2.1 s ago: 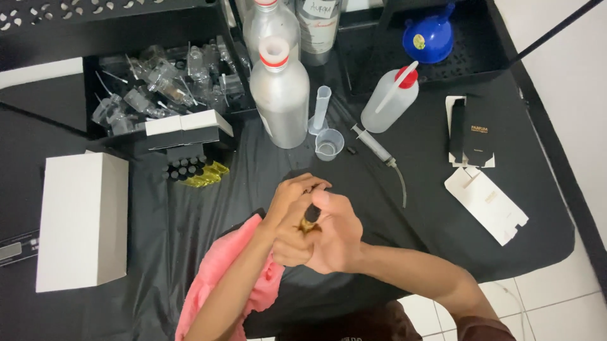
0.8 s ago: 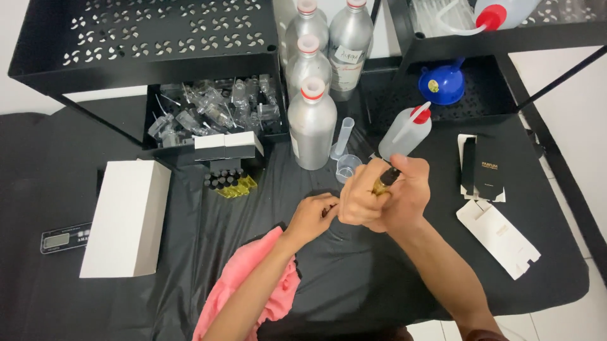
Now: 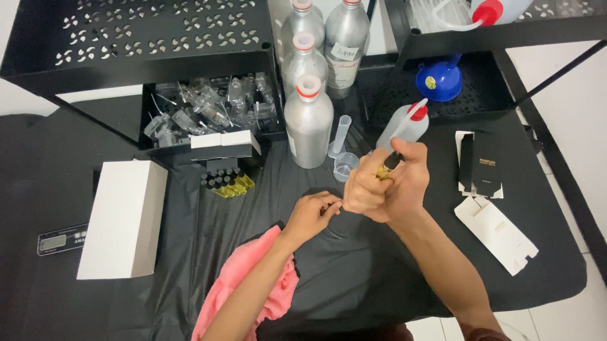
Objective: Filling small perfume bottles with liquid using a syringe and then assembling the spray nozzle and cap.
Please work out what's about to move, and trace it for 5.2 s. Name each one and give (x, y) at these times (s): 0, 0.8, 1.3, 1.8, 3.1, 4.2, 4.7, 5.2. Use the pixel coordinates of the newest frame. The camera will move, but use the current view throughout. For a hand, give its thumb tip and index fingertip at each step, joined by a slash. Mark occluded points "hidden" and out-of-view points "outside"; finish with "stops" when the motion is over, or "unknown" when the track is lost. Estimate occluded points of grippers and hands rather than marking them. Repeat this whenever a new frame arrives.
slim glass perfume spray bottle: (383, 172) (378, 175) (363, 190) (363, 184) (368, 174) (374, 172) (369, 184) (384, 168)
left hand: (339, 200)/(342, 209) (339, 202)/(342, 212) (334, 203)/(336, 213) (338, 207)/(328, 218) (332, 203)/(328, 219) (332, 203)/(327, 218) (334, 206)/(327, 217) (338, 202)/(344, 206)
right hand: (400, 150)/(394, 186) (390, 146)/(388, 187) (370, 159)/(376, 201) (373, 150)/(370, 200) (394, 138)/(376, 185) (398, 140)/(379, 184) (386, 150)/(374, 196) (395, 150)/(366, 179)

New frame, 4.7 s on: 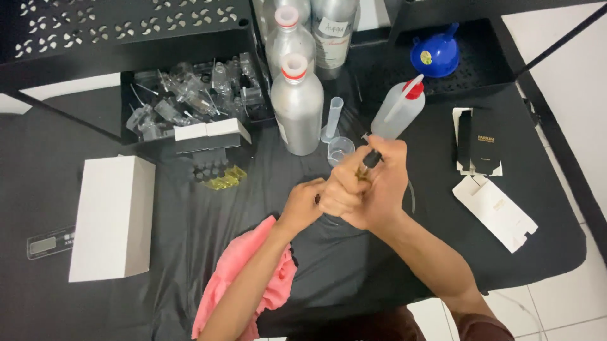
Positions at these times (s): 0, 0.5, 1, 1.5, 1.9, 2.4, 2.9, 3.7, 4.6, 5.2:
slim glass perfume spray bottle: (363, 171) (379, 152) (393, 160) (375, 165) (380, 161) (355, 182) (354, 182) (348, 187) (342, 195) (344, 180)
small black bottle cap: (317, 199) (319, 197) (319, 197) (320, 197) (319, 198) (309, 194) (309, 192) (307, 191) (309, 194) (315, 191)
left hand: (330, 193)/(323, 205) (334, 189)/(340, 193) (336, 188)/(342, 192) (336, 188)/(342, 191) (335, 190)/(341, 191) (330, 183)/(332, 171) (329, 179)/(333, 175) (330, 185)/(333, 182) (331, 196)/(334, 191) (327, 181)/(321, 167)
right hand: (380, 134)/(369, 184) (390, 133)/(361, 165) (376, 160)/(380, 160) (366, 161)/(366, 153) (365, 152)/(369, 144) (339, 183)/(341, 174) (340, 186)/(341, 173) (339, 188)/(336, 178) (335, 197)/(332, 187) (359, 174)/(357, 167)

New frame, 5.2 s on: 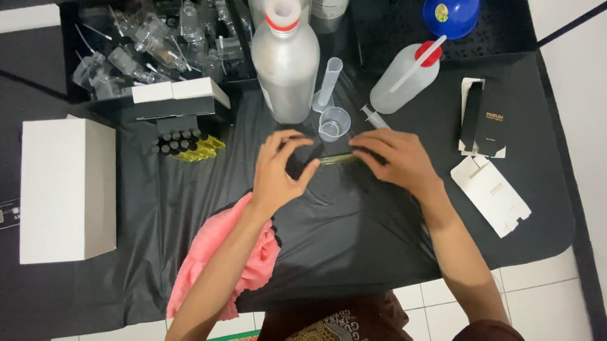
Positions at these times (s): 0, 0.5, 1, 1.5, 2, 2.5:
slim glass perfume spray bottle: (338, 159) (333, 160) (329, 166) (322, 158) (323, 161) (326, 165)
small black bottle cap: (303, 168) (309, 165) (312, 163) (291, 152) (296, 153) (312, 166)
left hand: (318, 159)/(312, 143) (319, 169)/(318, 161) (317, 163)/(326, 159) (287, 148)/(297, 146) (296, 150)/(307, 148) (320, 171)/(311, 144)
right hand: (355, 152)/(353, 144) (340, 160)/(340, 150) (324, 174)/(327, 166) (337, 166)/(346, 165) (339, 168)/(334, 165) (327, 176)/(321, 156)

